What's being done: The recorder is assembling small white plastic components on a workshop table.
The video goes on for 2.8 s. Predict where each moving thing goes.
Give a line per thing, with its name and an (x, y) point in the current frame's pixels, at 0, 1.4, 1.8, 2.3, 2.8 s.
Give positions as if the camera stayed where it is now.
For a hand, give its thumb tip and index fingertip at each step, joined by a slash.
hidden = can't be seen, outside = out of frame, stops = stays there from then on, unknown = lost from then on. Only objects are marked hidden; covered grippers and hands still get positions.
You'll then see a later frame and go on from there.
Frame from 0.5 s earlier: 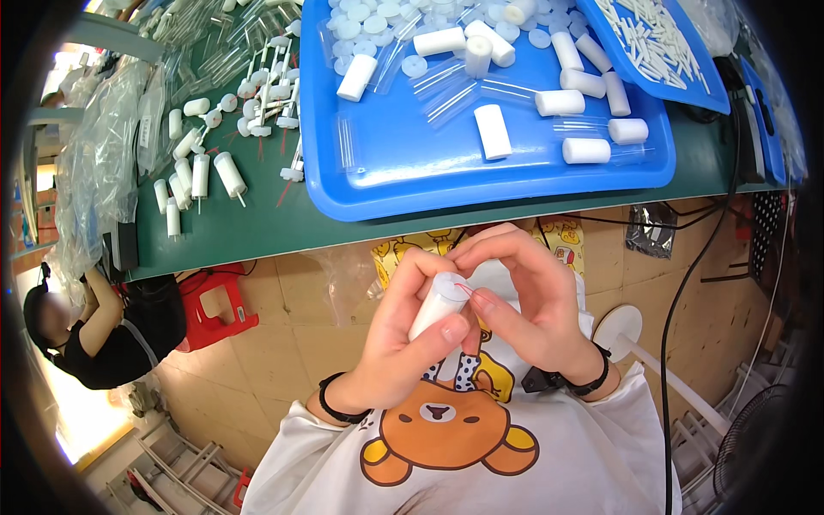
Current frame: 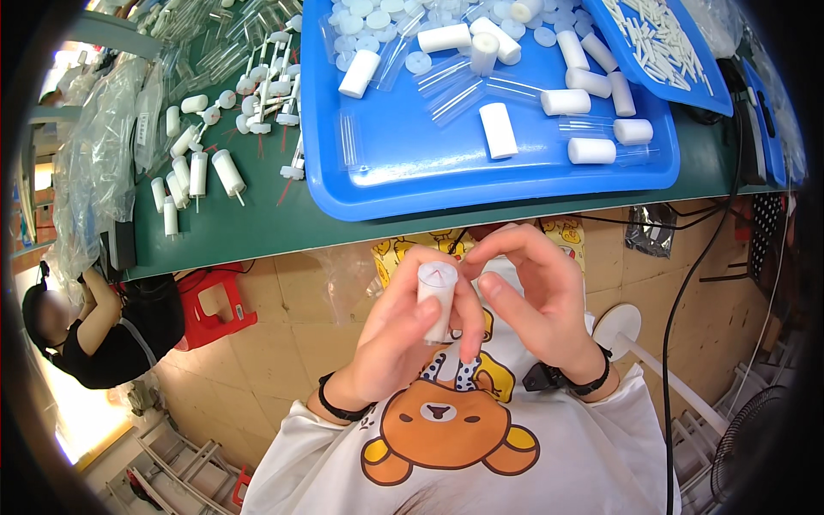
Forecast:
white plastic cylinder assembly with cap and red wire: (435, 300) (151, 226) (208, 180) (202, 190) (202, 190)
left hand: (440, 312)/(447, 278) (165, 226)/(144, 205) (217, 200)/(196, 163) unknown
right hand: (483, 284)/(477, 258) (478, 281)/(471, 269) (463, 288)/(458, 279) (418, 321)/(419, 310) (396, 373)/(398, 359)

